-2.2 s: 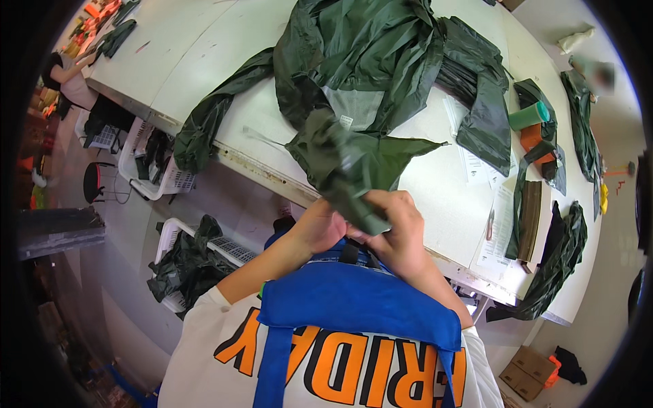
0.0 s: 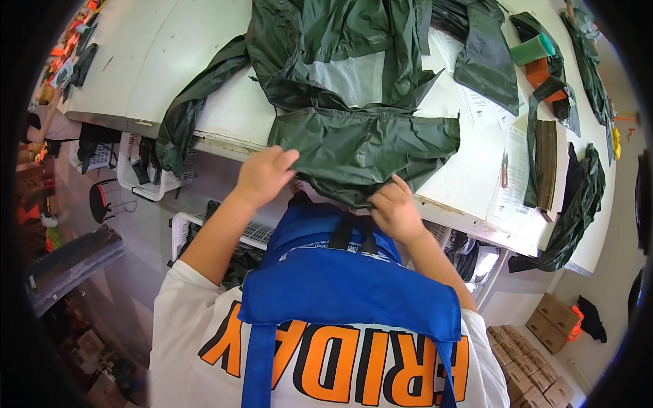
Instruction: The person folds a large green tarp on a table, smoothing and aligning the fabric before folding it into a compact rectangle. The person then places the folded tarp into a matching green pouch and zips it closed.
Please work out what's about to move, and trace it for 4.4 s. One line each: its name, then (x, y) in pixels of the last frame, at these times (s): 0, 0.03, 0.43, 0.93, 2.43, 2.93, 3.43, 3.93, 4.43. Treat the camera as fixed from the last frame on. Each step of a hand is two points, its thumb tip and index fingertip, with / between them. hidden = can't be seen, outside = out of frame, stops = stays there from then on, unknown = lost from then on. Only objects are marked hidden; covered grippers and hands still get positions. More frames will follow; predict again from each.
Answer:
dark green rain jacket: (345, 71) (343, 71) (337, 79) (337, 85) (340, 89) (341, 91) (333, 90) (329, 95) (331, 96)
left hand: (289, 171)/(289, 155) (284, 168)/(283, 153) (274, 180)/(264, 171) (365, 165)/(366, 144) (363, 136)/(366, 120) (372, 138)/(369, 129) (356, 135)/(353, 129) (274, 121)/(266, 118) (254, 117)/(255, 120)
right hand: (375, 213)/(372, 201) (380, 216)/(378, 206) (395, 193)/(396, 174) (414, 124)/(426, 122) (441, 116)/(438, 121) (397, 143)/(401, 138) (470, 150)/(471, 149) (400, 131)/(403, 111) (416, 140)/(421, 139)

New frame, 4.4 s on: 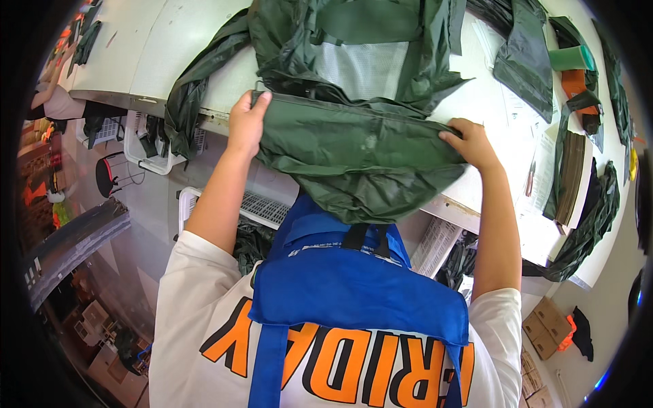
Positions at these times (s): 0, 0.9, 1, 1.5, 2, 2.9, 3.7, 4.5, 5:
dark green rain jacket: (357, 76) (353, 64) (362, 64) (371, 69) (370, 69) (352, 65) (349, 68) (357, 65) (356, 64)
small thread snips: (530, 178) (530, 178) (525, 178) (498, 178) (453, 179) (524, 140) stops
left hand: (268, 95)/(270, 98) (437, 153)/(438, 146) (440, 156)/(443, 148) (423, 170)/(439, 171) (423, 175)/(436, 177) (283, 149)/(294, 127) (258, 147)/(251, 137) (354, 174)/(358, 159) (343, 194)/(350, 183)
right hand: (447, 135)/(452, 134) (473, 162)/(474, 147) (517, 158)/(526, 153) (491, 167)/(484, 156) (454, 185)/(451, 170) (412, 195)/(432, 165) (372, 209)/(364, 200) (441, 177)/(460, 169) (354, 188)/(355, 154)

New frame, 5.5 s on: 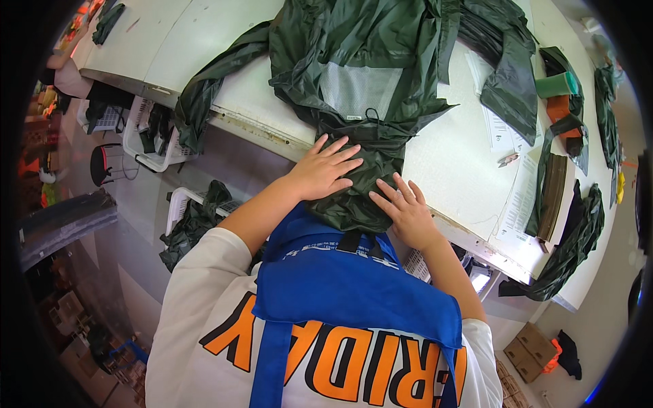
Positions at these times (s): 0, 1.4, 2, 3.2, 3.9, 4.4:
dark green rain jacket: (359, 82) (362, 49) (363, 51) (364, 41) (364, 42) (364, 51)
left hand: (348, 184)/(360, 160) (355, 163)/(350, 162) (363, 167)/(363, 158) (364, 125)/(358, 118) (349, 118)/(358, 114) (348, 129)/(351, 123)
right hand: (398, 215)/(375, 190) (368, 181)/(363, 157) (385, 125)/(391, 122) (389, 141)/(390, 128) (405, 131)/(405, 121) (396, 131)/(397, 127)

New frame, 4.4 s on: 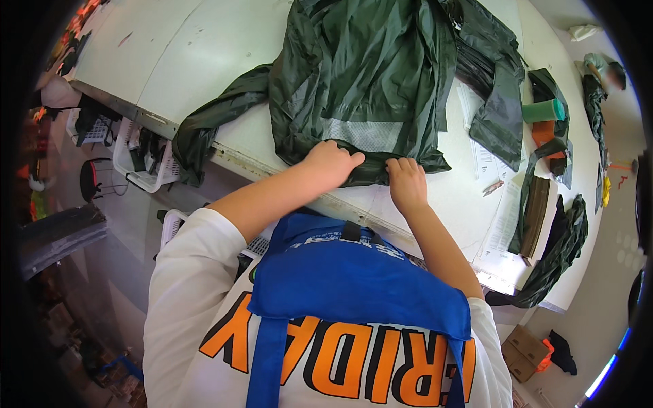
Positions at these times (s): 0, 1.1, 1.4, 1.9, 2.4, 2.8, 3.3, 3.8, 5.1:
dark green rain jacket: (361, 90) (357, 92) (359, 94) (366, 100) (375, 100) (377, 100) (402, 86) (401, 78) (398, 112)
small thread snips: (493, 188) (493, 188) (493, 188) (493, 188) (493, 188) (493, 188) (493, 188) (493, 188) (419, 182)
left hand: (345, 170)/(348, 164) (402, 187)/(393, 184) (397, 181)/(393, 179) (330, 144)/(331, 142) (330, 118)/(324, 123) (340, 123)/(333, 124) (368, 128)/(366, 112) (371, 146)/(378, 106) (372, 154)/(375, 155)
right hand: (390, 170)/(391, 167) (405, 188)/(406, 183) (411, 184)/(415, 179) (432, 185)/(437, 183) (465, 163)/(464, 159) (412, 182)/(414, 169) (432, 165)/(468, 152) (474, 152)/(477, 139) (421, 167)/(415, 162)

